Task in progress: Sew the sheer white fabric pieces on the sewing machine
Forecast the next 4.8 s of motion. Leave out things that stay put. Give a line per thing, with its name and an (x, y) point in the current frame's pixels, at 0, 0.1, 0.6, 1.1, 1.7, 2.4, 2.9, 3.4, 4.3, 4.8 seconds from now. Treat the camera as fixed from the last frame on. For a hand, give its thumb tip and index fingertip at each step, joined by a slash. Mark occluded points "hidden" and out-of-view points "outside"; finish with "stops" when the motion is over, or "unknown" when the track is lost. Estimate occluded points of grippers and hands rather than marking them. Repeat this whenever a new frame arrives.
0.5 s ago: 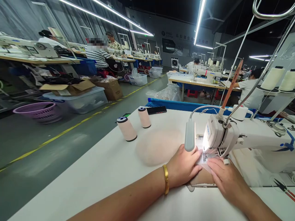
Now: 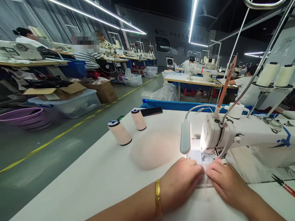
sheer white fabric piece: (205, 172) (204, 172) (204, 173) (205, 175) (204, 170) (202, 159) (201, 159) (177, 157) (196, 187) (207, 199)
left hand: (198, 176)/(196, 182) (198, 173)/(194, 182) (201, 173)/(202, 178) (198, 182)/(205, 187) (197, 178)/(202, 185) (198, 162)/(198, 169) (196, 167)/(200, 164) (165, 154)/(174, 150) (188, 176)/(186, 175) (195, 177)/(195, 182)
right hand: (215, 178)/(207, 180) (215, 177)/(207, 181) (216, 177)/(206, 178) (217, 179)/(205, 180) (216, 178)/(205, 180) (217, 168)/(205, 161) (214, 171)/(202, 164) (208, 180)/(195, 172) (209, 220)/(199, 216) (223, 207)/(215, 194)

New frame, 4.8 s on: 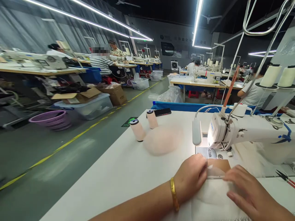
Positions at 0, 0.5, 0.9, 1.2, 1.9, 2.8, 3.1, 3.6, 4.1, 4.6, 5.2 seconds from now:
sheer white fabric piece: (214, 187) (214, 185) (212, 185) (211, 185) (212, 187) (217, 192) (216, 188) (215, 183) (215, 180) (215, 180) (212, 173)
left hand: (203, 169)/(203, 174) (203, 173)/(209, 167) (206, 166)/(209, 171) (205, 170)/(217, 161) (205, 166)/(210, 169) (205, 168)/(208, 172) (209, 170)/(208, 179) (208, 168)/(210, 171) (207, 164)/(210, 167) (208, 164)/(210, 166) (209, 168)/(210, 174)
right hand: (229, 193)/(222, 182) (215, 167)/(213, 173) (216, 169)/(212, 173) (216, 170)/(214, 177) (217, 171)/(213, 172) (215, 164)/(216, 168) (217, 164)/(217, 167) (218, 165)/(210, 166) (218, 162)/(210, 159) (220, 162)/(211, 158) (216, 183)/(218, 181)

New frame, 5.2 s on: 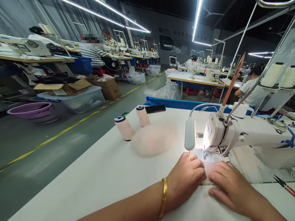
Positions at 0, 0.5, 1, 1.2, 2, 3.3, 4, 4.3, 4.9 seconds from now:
sheer white fabric piece: (206, 178) (206, 175) (206, 172) (206, 170) (206, 165) (205, 167) (203, 161) (202, 159) (202, 156)
left hand: (204, 173)/(204, 179) (203, 174)/(205, 180) (201, 168)/(206, 173) (202, 169)/(205, 173) (202, 161)/(202, 167) (201, 174)/(199, 180) (198, 174)/(203, 177) (197, 172)/(203, 176) (199, 159)/(197, 165)
right hand: (211, 189)/(213, 187) (211, 184)/(210, 185) (212, 175)/(208, 175) (212, 175)/(210, 179) (213, 168)/(206, 163) (216, 174)/(205, 174) (217, 171)/(205, 170) (216, 170)/(204, 167) (214, 166)/(205, 158)

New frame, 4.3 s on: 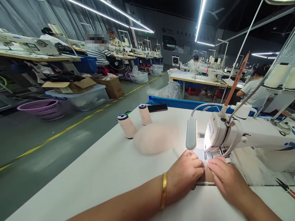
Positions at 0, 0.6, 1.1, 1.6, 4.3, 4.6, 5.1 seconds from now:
sheer white fabric piece: (203, 160) (203, 156) (194, 183) (137, 184) hidden hidden hidden
sheer white fabric piece: hidden hidden hidden hidden (224, 192) (217, 191) (209, 196)
left hand: (198, 173)/(203, 176) (199, 159)/(197, 165) (184, 192)/(188, 194) (144, 146)/(139, 152) (202, 197)/(214, 197) (202, 208)/(211, 211) (190, 202)/(193, 217)
right hand: (217, 170)/(205, 168) (215, 167)/(206, 158) (200, 188)/(193, 175) (151, 159)/(165, 161) outside (234, 205)/(228, 190) (262, 166)/(255, 158)

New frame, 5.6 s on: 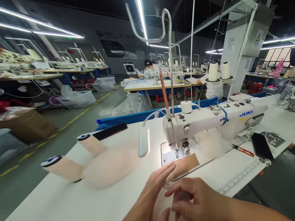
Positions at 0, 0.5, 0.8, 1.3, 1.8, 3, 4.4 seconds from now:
sheer white fabric piece: (168, 200) (182, 198) (186, 197) (178, 203) (175, 196) (177, 193) (177, 195)
right hand: (174, 210)/(165, 198) (194, 173)/(195, 172) (198, 171)/(200, 170) (202, 183)/(198, 170) (176, 181)/(186, 178) (177, 172)/(182, 174) (178, 172)/(180, 173)

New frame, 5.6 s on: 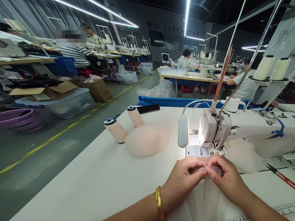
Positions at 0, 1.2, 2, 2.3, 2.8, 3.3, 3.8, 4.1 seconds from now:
sheer white fabric piece: (204, 193) (204, 194) (204, 192) (213, 215) (205, 191) (207, 188) (206, 181) (206, 180)
left hand: (211, 169)/(216, 165) (208, 170)/(210, 175) (213, 173)/(205, 173) (219, 205)/(210, 205) (199, 170)/(200, 171) (200, 169)/(199, 178) (199, 168)/(200, 170) (200, 168)/(201, 170)
right hand: (207, 168)/(209, 173) (207, 168)/(205, 169) (206, 166)/(209, 171) (214, 192)/(218, 198) (206, 163)/(206, 167) (210, 165)/(204, 169) (211, 161)/(202, 159) (211, 159)/(202, 155)

